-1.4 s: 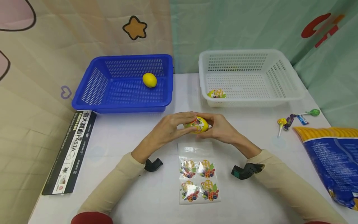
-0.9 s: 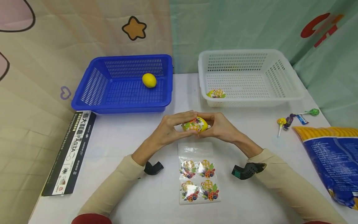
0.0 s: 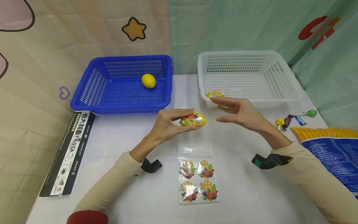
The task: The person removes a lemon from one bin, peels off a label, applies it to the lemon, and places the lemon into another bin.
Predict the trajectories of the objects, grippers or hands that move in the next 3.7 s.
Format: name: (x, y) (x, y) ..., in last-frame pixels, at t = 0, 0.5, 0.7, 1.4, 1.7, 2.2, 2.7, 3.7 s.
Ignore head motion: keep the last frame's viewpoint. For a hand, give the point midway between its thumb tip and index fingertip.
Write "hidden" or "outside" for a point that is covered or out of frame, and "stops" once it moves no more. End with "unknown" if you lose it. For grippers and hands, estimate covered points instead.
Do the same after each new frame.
yellow lemon: (194, 120) (193, 119) (193, 119) (213, 93) (221, 81) (220, 84) (219, 86) (213, 86)
left hand: (193, 122) (192, 120) (192, 120) (214, 91) (224, 79) (222, 83) (220, 85) unknown
right hand: (215, 109) (283, 74) (300, 75) (297, 82) stops

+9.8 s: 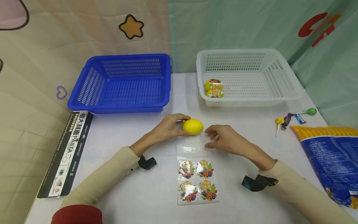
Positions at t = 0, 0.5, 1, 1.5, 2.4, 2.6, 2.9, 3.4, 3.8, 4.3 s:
sheet of fruit labels: (197, 173) (196, 169) (197, 153) (196, 146) (200, 138) (200, 139) (200, 138) (200, 153) (198, 174) (198, 174)
colorful fruit label sticker: (187, 169) (185, 164) (187, 149) (186, 143) (189, 135) (189, 135) (190, 131) (189, 123) (185, 120) (184, 120)
left hand: (189, 127) (189, 130) (188, 125) (188, 124) (190, 131) (190, 131) (189, 130) (184, 119) (182, 115) (181, 114)
right hand: (204, 140) (202, 151) (203, 137) (202, 134) (207, 140) (207, 138) (207, 138) (206, 152) (208, 168) (220, 131)

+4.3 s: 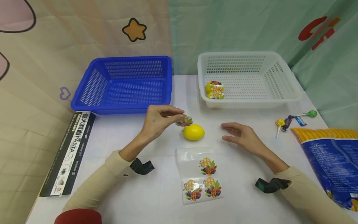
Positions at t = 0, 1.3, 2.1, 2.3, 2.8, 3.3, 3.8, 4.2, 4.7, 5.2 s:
yellow lemon: (194, 133) (194, 127) (195, 129) (196, 129) (198, 128) (198, 127) (198, 123) (195, 121) (194, 118) hidden
colorful fruit label sticker: (185, 121) (194, 127) (194, 130) (194, 130) (198, 129) (198, 128) (197, 123) (195, 121) (193, 118) hidden
left hand: (182, 115) (191, 121) (193, 121) (194, 121) (194, 128) (196, 129) (196, 124) (194, 122) (193, 119) unknown
right hand: (221, 133) (187, 128) (189, 130) (189, 130) (190, 130) (193, 129) (193, 124) (214, 115) (290, 77) unknown

